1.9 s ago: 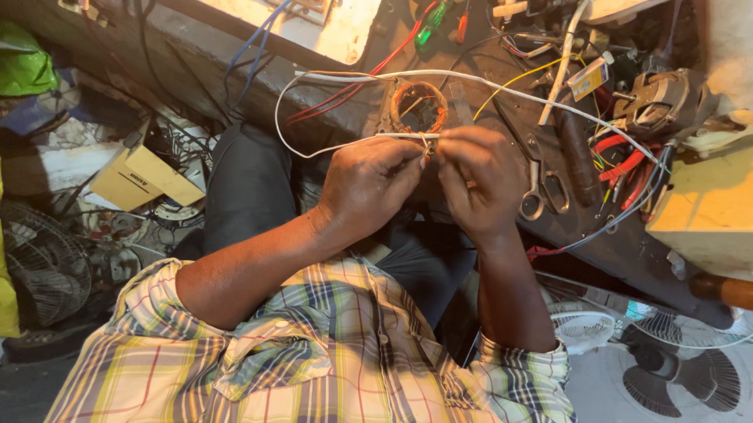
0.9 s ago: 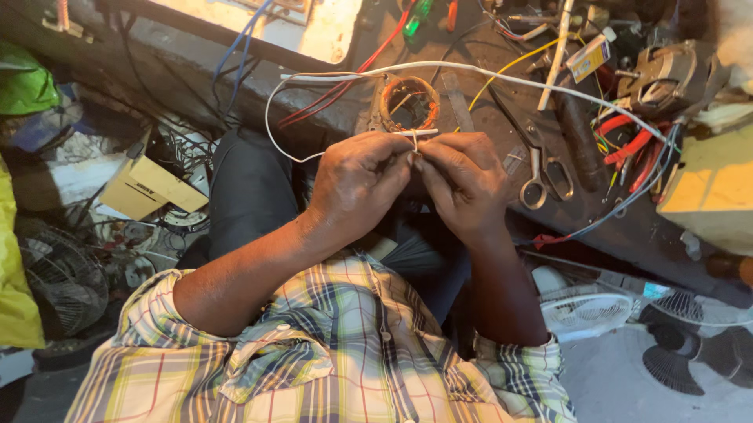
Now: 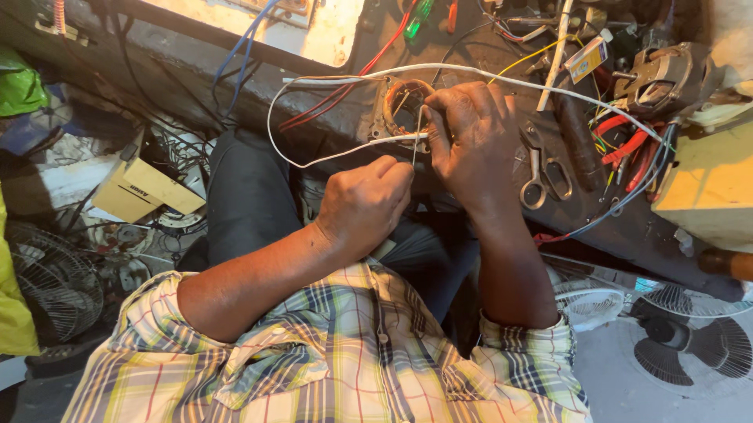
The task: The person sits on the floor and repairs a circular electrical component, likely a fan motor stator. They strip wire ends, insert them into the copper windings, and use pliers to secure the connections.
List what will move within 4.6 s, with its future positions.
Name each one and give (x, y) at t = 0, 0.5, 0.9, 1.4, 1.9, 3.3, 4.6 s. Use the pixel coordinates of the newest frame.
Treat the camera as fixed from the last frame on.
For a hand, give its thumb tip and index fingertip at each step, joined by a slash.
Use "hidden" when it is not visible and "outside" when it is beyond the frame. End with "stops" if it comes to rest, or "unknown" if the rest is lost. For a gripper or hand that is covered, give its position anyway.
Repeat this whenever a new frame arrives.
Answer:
long white thread: (416, 139) (435, 125) (433, 136) (423, 151) (417, 226) (439, 167) (438, 168)
left hand: (411, 184)/(398, 187) (436, 137)/(428, 121) (435, 134)/(437, 123) (439, 134)/(436, 130) (448, 140)/(455, 128) (453, 134)/(456, 124) (444, 148)/(440, 136)
right hand: (424, 111)/(432, 101) (434, 123)/(445, 112) (408, 179)/(422, 163) (415, 168)/(419, 164) (416, 194)/(410, 182) (430, 189)/(419, 184) (438, 183)/(434, 177)

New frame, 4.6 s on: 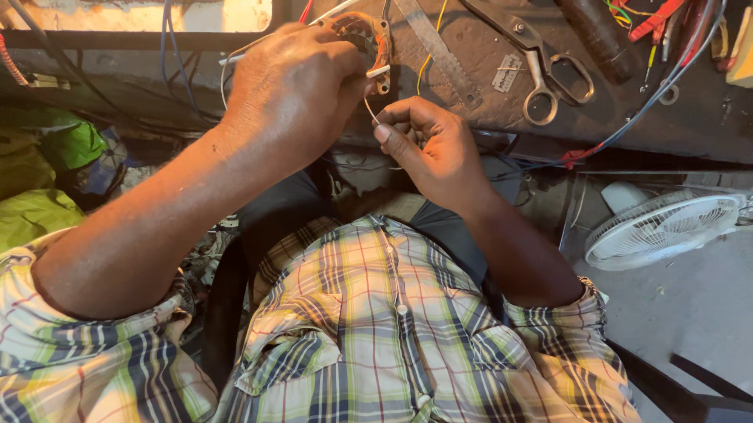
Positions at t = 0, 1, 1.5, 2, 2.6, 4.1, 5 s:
long white thread: (372, 113) (388, 109) (380, 107) (365, 84) (341, 102) (356, 117) (370, 107)
left hand: (365, 87)/(353, 75) (364, 110)/(358, 98) (357, 119)/(350, 102) (339, 110)/(329, 118) (347, 131)/(333, 132) (347, 145)/(339, 134) (366, 130)/(382, 125)
right hand: (380, 131)/(379, 125) (393, 99)/(381, 105) (389, 115)/(391, 109) (379, 71)/(389, 67) (371, 82)/(388, 90) (362, 138)/(371, 136) (477, 129)/(497, 87)

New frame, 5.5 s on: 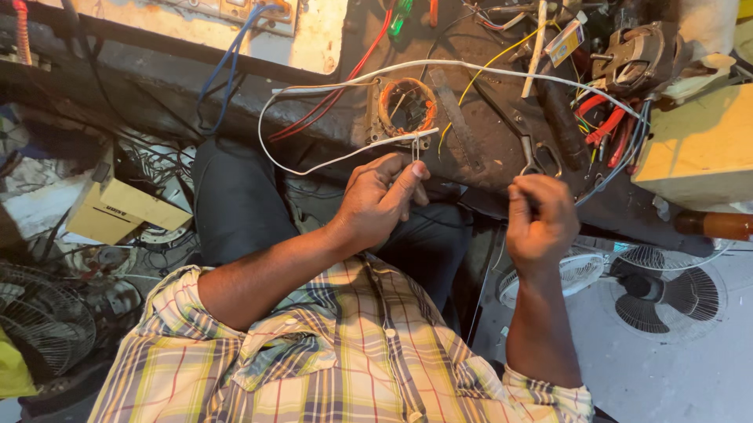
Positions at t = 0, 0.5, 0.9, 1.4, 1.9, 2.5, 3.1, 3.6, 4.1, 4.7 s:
long white thread: (415, 150) (416, 152) (418, 157) (416, 156) (417, 158) (417, 160) (417, 185) (393, 207) (346, 213) (354, 201)
razor blade: (475, 143) (429, 139) (423, 148) (418, 148) (421, 153) (420, 153) (491, 149) (508, 131) stops
left hand: (418, 166)/(423, 183) (420, 170)/(428, 164) (422, 173)/(427, 170) (421, 173)/(427, 161) (420, 173)/(426, 167) (420, 175)/(425, 164) (411, 199)/(418, 194) (391, 220)/(388, 222) (346, 227)/(350, 228) (353, 212)/(347, 219)
right hand: (513, 183)/(521, 179) (444, 145)/(448, 138) (436, 148)/(439, 142) (430, 146)/(433, 141) (431, 146)/(434, 141) (428, 149)/(432, 142) (500, 156)/(506, 145) (451, 151)/(459, 134) (431, 144)/(435, 122) (433, 140)/(441, 118)

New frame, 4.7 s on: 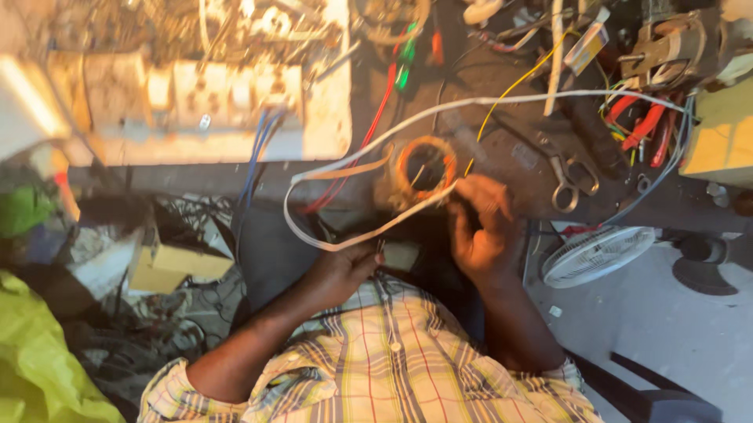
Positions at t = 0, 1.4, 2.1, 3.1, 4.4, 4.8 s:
long white thread: (380, 247) (502, 352) (407, 284) (400, 278) (402, 284) (405, 283)
left hand: (381, 261)/(376, 265) (524, 392)/(526, 398) (390, 274)/(388, 279) (378, 264)/(379, 268) (379, 263)/(376, 266) (379, 261)/(374, 264)
right hand: (455, 201)/(462, 185) (485, 395)/(471, 332) (419, 310)/(420, 292) (430, 297)/(434, 289) (427, 302)/(432, 296) (435, 308)/(439, 302)

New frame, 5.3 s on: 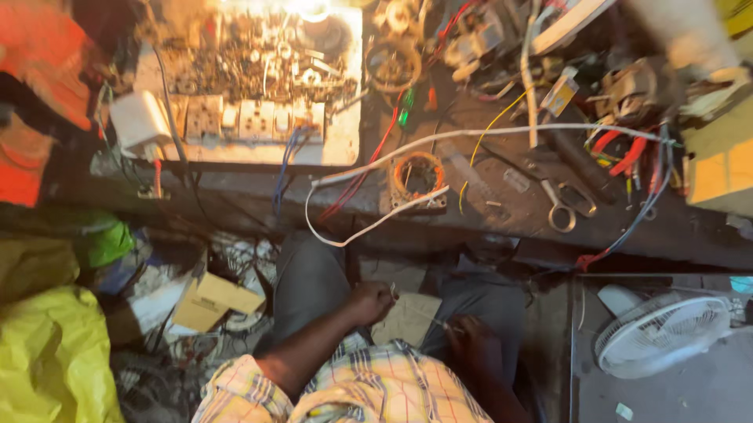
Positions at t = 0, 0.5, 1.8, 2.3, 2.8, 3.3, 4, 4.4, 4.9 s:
long white thread: (415, 310) (417, 316) (413, 315) (418, 314) (423, 313) (428, 321) (430, 348) (444, 323) (435, 329)
left hand: (392, 296)/(394, 296) (396, 298)/(391, 302) (390, 302)/(390, 302) (396, 295)/(392, 301) (404, 293)/(403, 296) (441, 318)/(444, 318) (450, 344)/(453, 340) (442, 343)/(447, 336) (433, 337)/(440, 334)
right hand: (445, 328)/(451, 323) (445, 326)/(450, 321) (440, 334)/(445, 330) (442, 323)/(449, 316) (453, 324)/(457, 318) (439, 344)/(434, 335) (433, 352)/(423, 344) (458, 341)/(449, 326) (437, 356)/(428, 352)

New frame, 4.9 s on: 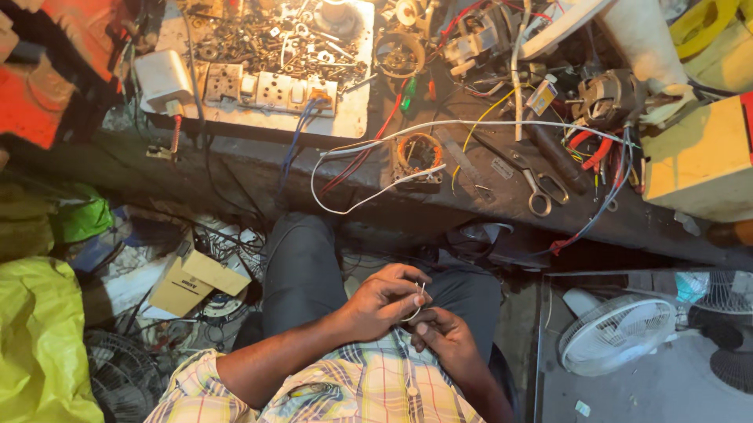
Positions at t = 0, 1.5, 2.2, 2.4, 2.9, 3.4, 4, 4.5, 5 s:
long white thread: (415, 310) (457, 313) (610, 129) (551, 135) (542, 115) (539, 167) stops
short white thread piece: hidden (375, 277) (368, 275) (371, 268) (367, 262) (358, 283) (360, 288) stops
left hand: (419, 300)/(425, 299) (378, 288)/(384, 293) (373, 284)/(370, 295) (373, 277)/(374, 289) (371, 269)/(376, 282) (362, 290)/(368, 295) (358, 288)/(364, 297) (370, 291)/(373, 302) (369, 286)/(373, 296)
right hand: (419, 326)/(411, 323) (465, 328)/(461, 324) (627, 144)/(627, 139) (575, 149)/(573, 137) (534, 139)/(536, 126) (516, 341)/(519, 344) outside outside outside

